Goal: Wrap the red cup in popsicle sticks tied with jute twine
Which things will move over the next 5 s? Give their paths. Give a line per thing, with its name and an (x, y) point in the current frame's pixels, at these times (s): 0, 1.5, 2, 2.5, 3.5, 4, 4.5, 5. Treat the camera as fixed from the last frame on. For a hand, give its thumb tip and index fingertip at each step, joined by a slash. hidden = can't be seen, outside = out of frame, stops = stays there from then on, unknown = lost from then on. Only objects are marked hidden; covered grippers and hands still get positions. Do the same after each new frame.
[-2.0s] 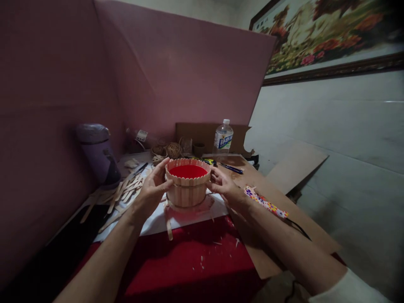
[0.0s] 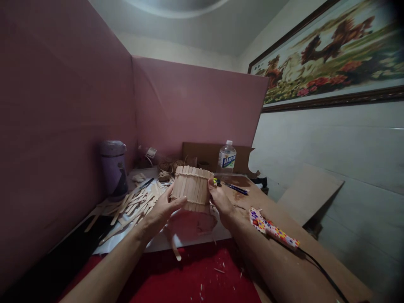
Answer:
left hand: (186, 197)/(186, 181) (187, 197)/(182, 180) (185, 198)/(181, 179) (180, 191)/(182, 176) (186, 196)/(182, 179) (184, 200)/(184, 178) (169, 203)/(171, 184) (171, 186)/(168, 191)

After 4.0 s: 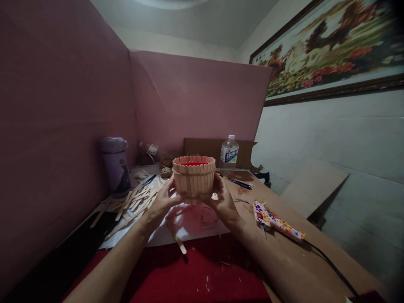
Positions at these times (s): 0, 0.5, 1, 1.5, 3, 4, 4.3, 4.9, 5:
red cup wrapped in popsicle sticks and twine: (194, 177) (189, 189) (189, 189) (189, 189) (189, 189) (185, 181) (185, 181) (191, 191) (192, 191)
left hand: (186, 195)/(185, 173) (172, 198)/(173, 179) (173, 182)/(170, 187) (170, 182)/(169, 187) (169, 177)/(165, 175) (165, 172)/(181, 174) (170, 175)/(182, 176) (181, 191)/(180, 172) (183, 193)/(179, 170)
right hand: (198, 197)/(209, 174) (208, 184)/(207, 181) (220, 176)/(220, 187) (228, 173)/(223, 188) (213, 182)/(210, 185) (208, 184)/(202, 172) (208, 185)/(200, 178) (200, 202)/(199, 180) (201, 198)/(203, 174)

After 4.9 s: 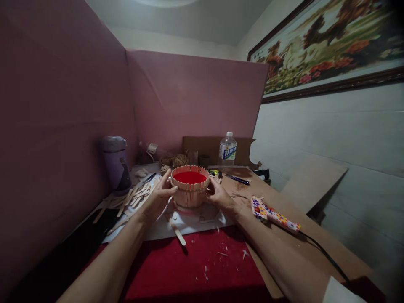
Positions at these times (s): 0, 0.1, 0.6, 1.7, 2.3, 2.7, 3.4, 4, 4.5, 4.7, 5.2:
red cup wrapped in popsicle sticks and twine: (190, 187) (191, 187) (191, 188) (190, 188) (192, 186) (191, 186) (187, 181) (187, 185) (182, 175) (179, 175) (181, 172)
left hand: (180, 187)/(179, 168) (181, 188)/(178, 167) (188, 184)/(182, 190) (184, 195)/(184, 173) (168, 173)/(178, 181) (178, 179)/(184, 179) (176, 176)/(180, 177) (190, 196)/(180, 174) (169, 173)/(181, 174) (162, 171)/(177, 170) (164, 170)/(179, 172)
right hand: (198, 197)/(198, 176) (199, 193)/(202, 170) (200, 185)/(201, 169) (195, 195)/(202, 179) (211, 184)/(212, 177) (209, 193)/(204, 180) (207, 196)/(197, 183) (205, 198)/(195, 186) (207, 180)/(199, 174) (203, 185)/(196, 177) (200, 193)/(195, 176)

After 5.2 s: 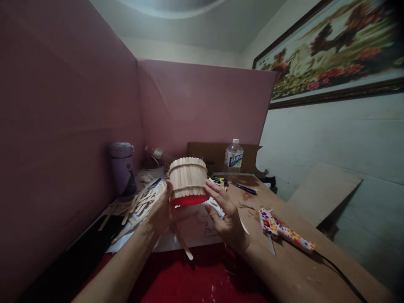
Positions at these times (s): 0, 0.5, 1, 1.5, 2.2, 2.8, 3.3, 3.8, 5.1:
red cup wrapped in popsicle sticks and twine: (188, 181) (191, 180) (196, 181) (195, 183) (196, 185) stops
left hand: (171, 178)/(185, 180) (171, 181)/(187, 179) (179, 183)/(188, 175) (190, 190)/(186, 174) (191, 191)/(183, 174) (195, 194)/(184, 172) (191, 194)/(183, 174) (192, 189)/(192, 182) (190, 167)/(189, 165)
right hand: (207, 204)/(203, 186) (210, 200)/(209, 178) (212, 197)/(215, 175) (211, 198)/(215, 176) (209, 201)/(211, 180) (205, 203)/(212, 178) (206, 200)/(211, 177) (204, 201)/(215, 184) (205, 198)/(212, 188)

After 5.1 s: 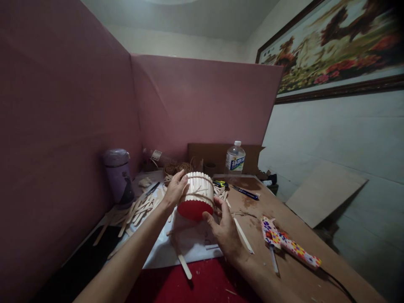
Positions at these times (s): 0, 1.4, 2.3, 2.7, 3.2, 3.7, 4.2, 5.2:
left hand: (190, 175)/(188, 172) (190, 189)/(191, 178) (190, 190)/(187, 180) (192, 192)/(189, 179) (187, 191)/(189, 180) (188, 191)/(189, 180) (189, 191)/(188, 181) (194, 193)/(195, 183)
right hand: (205, 210)/(212, 197) (211, 208)/(212, 194) (212, 208)/(212, 193) (212, 208)/(212, 193) (212, 208)/(212, 194) (212, 208)/(212, 194) (211, 208)/(211, 193) (214, 198)/(210, 194)

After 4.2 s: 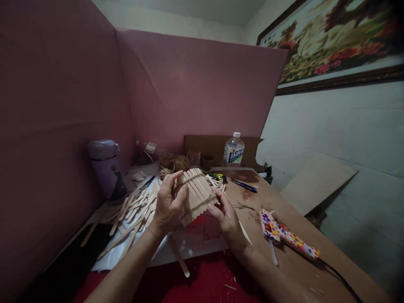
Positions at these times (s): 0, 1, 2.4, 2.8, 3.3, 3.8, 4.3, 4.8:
red cup wrapped in popsicle sticks and twine: (194, 196) (193, 194) (194, 195) (201, 194) (210, 197) (210, 199) (207, 198) (201, 194)
left hand: (186, 185)/(185, 174) (191, 187)/(192, 177) (195, 193)/(193, 185) (202, 199)/(201, 179) (210, 210)/(211, 188) (211, 212)/(214, 189) (209, 208)/(210, 186) (201, 197)/(199, 180)
right hand: (210, 203)/(210, 187) (213, 193)/(209, 188) (212, 204)/(203, 198) (218, 216)/(209, 209) (223, 235)/(213, 224) (226, 235)/(215, 225) (276, 215)/(273, 219) (266, 191)/(266, 197)

